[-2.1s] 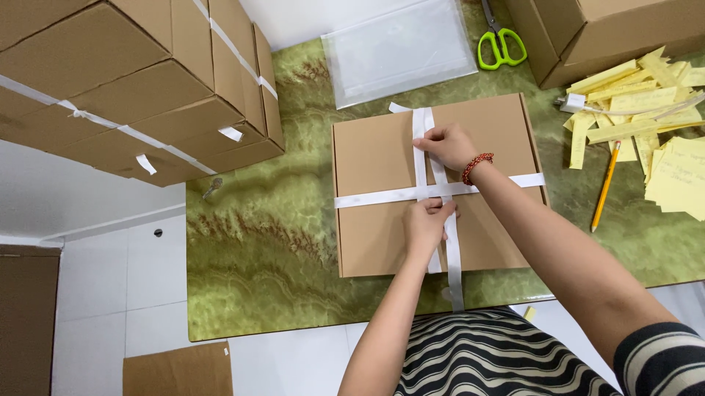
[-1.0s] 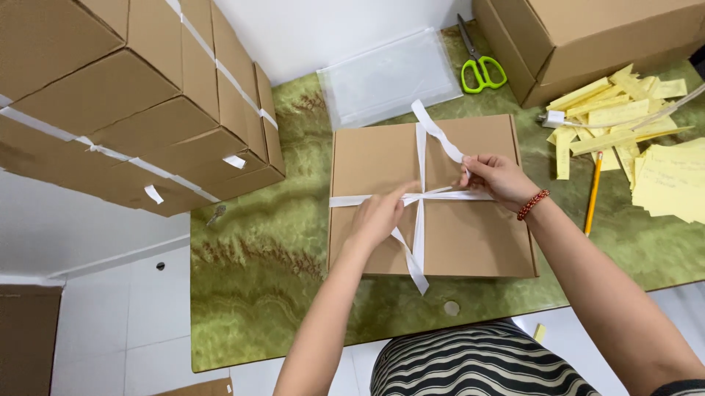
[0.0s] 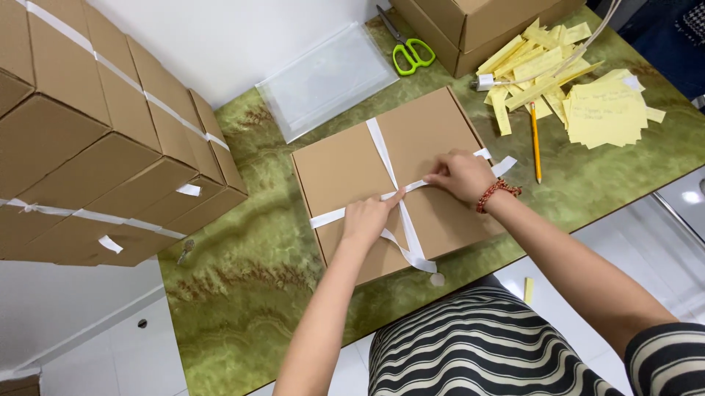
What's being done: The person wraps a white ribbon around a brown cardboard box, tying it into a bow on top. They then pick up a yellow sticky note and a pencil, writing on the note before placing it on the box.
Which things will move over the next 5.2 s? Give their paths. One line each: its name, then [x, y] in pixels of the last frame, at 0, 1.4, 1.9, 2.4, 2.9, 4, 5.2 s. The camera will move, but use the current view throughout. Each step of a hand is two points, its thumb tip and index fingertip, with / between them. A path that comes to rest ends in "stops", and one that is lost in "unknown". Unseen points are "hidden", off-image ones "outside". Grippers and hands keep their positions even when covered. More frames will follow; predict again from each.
white ribbon: [401, 191] [398, 197] [399, 199] [401, 197] [401, 213] [400, 210] [409, 214]
left hand: [379, 207]/[403, 194] [379, 204]/[390, 186] [373, 200]/[368, 209] [393, 164]/[394, 179] [402, 204]/[404, 202] [408, 208]/[409, 199] [409, 213]/[414, 211]
right hand: [427, 179]/[435, 175] [442, 204]/[442, 208] [441, 186]/[441, 201] [409, 164]/[407, 179] [411, 198]/[404, 206] [409, 214]/[410, 207] [416, 205]/[411, 206]

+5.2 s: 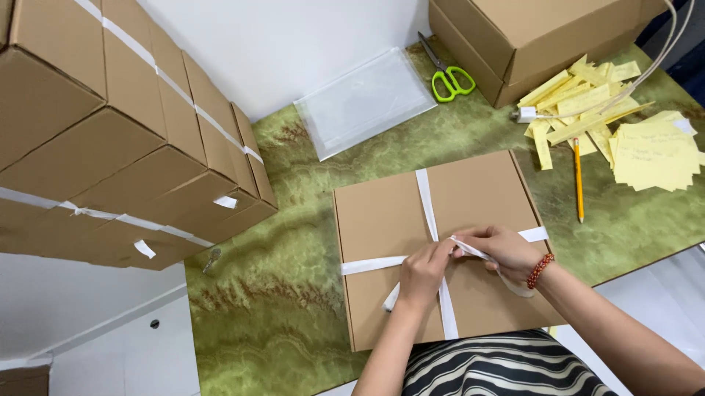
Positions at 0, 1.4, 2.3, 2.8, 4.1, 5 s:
left hand: [446, 247]/[453, 246] [428, 245]/[421, 247] [450, 229]/[430, 216] [427, 246]/[424, 241] [450, 267]/[443, 254] [452, 268]/[454, 266]
right hand: [455, 240]/[448, 240] [427, 229]/[414, 222] [441, 315]/[443, 296] [476, 264]/[475, 261] [480, 251]/[478, 240] [466, 232]/[467, 228]

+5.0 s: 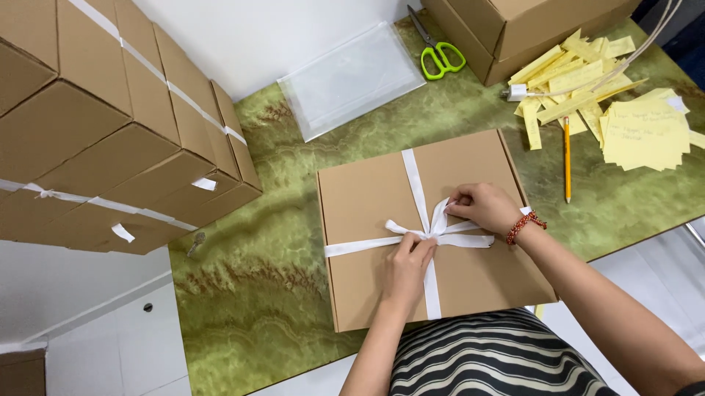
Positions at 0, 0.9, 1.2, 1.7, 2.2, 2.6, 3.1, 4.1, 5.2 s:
flat brown cardboard box: [430, 231] [432, 225] [421, 200] [418, 189] stops
white ribbon: [430, 236] [420, 187] stops
yellow pencil: [567, 161] [567, 161] [567, 161] [566, 138] [566, 167] [700, 135] [676, 134] [675, 95] [481, 145]
yellow sticky note: [644, 134] [644, 134] [644, 134] [644, 134] [644, 134] [640, 131] [623, 141] [635, 112] [458, 191]
left hand: [432, 247]/[434, 244] [365, 213]/[353, 203] [361, 197]/[351, 191] [410, 165]/[388, 145] [595, 125]/[593, 114] [600, 144]/[590, 138] [586, 152]/[576, 146] [624, 110]/[609, 77] [448, 188]/[448, 180]
right hand: [448, 210]/[450, 206] [493, 205]/[501, 186] [476, 169]/[484, 153] [544, 160]/[567, 141] [569, 197]/[580, 198] [688, 148]/[671, 150] [661, 149]/[655, 149] [649, 121]/[656, 129] [475, 182]/[472, 168]

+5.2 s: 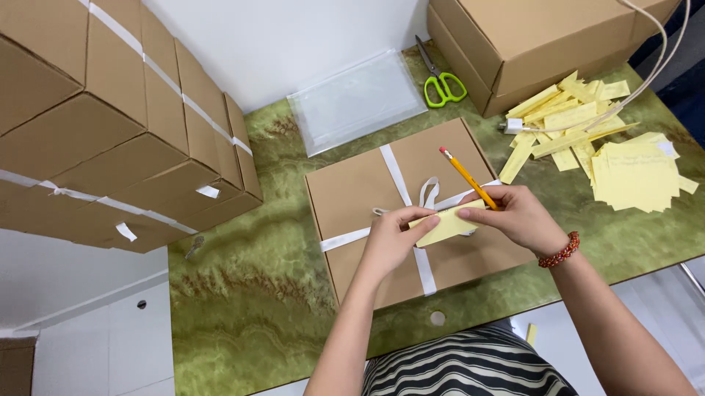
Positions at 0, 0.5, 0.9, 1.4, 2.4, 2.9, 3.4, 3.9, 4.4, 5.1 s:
yellow pencil: [470, 180] [462, 183] [455, 184] [432, 220] [471, 209] [472, 226] [488, 218] [539, 205] [514, 219] [485, 221]
yellow sticky note: [447, 223] [442, 225] [440, 226] [455, 245] [460, 246] [470, 253] [478, 251] [465, 253] stops
left hand: [437, 220]/[438, 213] [426, 222]/[423, 216] [421, 221]/[417, 216] [438, 232]/[434, 226] [434, 244]/[433, 243] [448, 247]/[443, 247] [448, 251]/[440, 253] [444, 254]/[434, 255] [438, 250]/[429, 240] [437, 250]/[424, 228]
right hand: [464, 216]/[462, 202] [453, 216]/[453, 206] [448, 217]/[449, 212] [445, 235]/[446, 229] [482, 233]/[497, 226] [489, 240]/[494, 235] [496, 237]/[504, 232] [528, 200]/[496, 216] [466, 224]/[463, 226] [448, 228]/[459, 246]

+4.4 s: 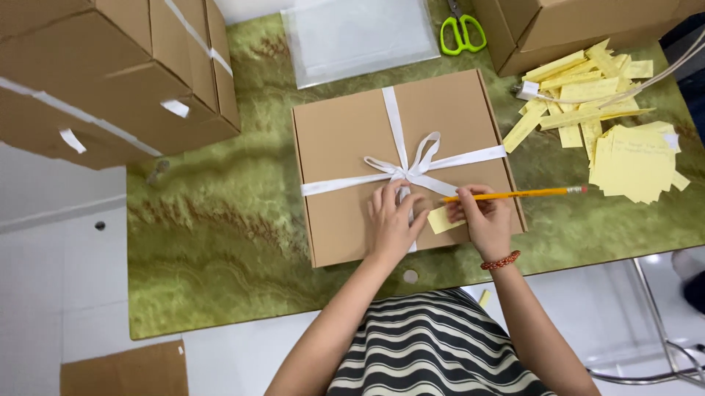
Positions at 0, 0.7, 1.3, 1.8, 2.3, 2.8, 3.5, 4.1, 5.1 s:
yellow pencil: [514, 194] [484, 190] [490, 192] [488, 190] [488, 186] [491, 186] [514, 181] [520, 189] [530, 196]
left hand: [426, 212]/[419, 200] [424, 212]/[416, 186] [424, 213]/[413, 185] [423, 212]/[413, 187] [423, 212]/[414, 188] [424, 212]/[414, 188] [424, 212]/[415, 189] [426, 212]/[418, 189] [433, 237]/[438, 227]
right hand: [461, 191]/[457, 192] [440, 191]/[447, 212] [443, 192]/[450, 211] [444, 191]/[450, 212] [447, 192]/[451, 212] [451, 189]/[454, 211] [469, 183]/[467, 199] [461, 191]/[462, 197] [473, 181]/[471, 184]

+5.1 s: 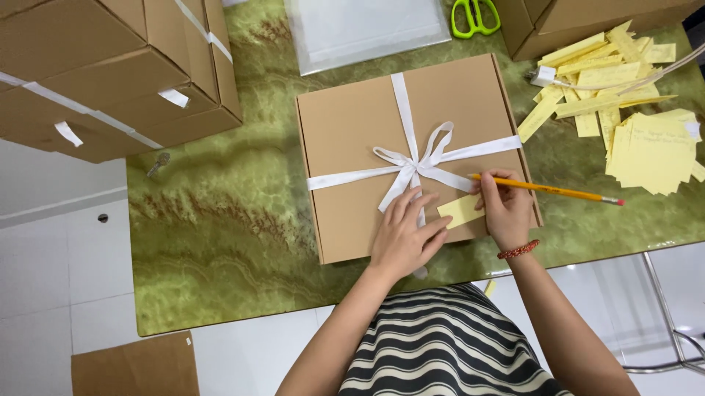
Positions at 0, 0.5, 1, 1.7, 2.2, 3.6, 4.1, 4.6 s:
yellow pencil: [546, 189] [518, 184] [518, 183] [520, 178] [529, 176] [530, 175] stops
right hand: [486, 174]/[483, 177] [467, 193]/[469, 198] [466, 192]/[469, 196] [470, 190]/[473, 196] [476, 186]/[477, 194] [479, 184]/[480, 193] stops

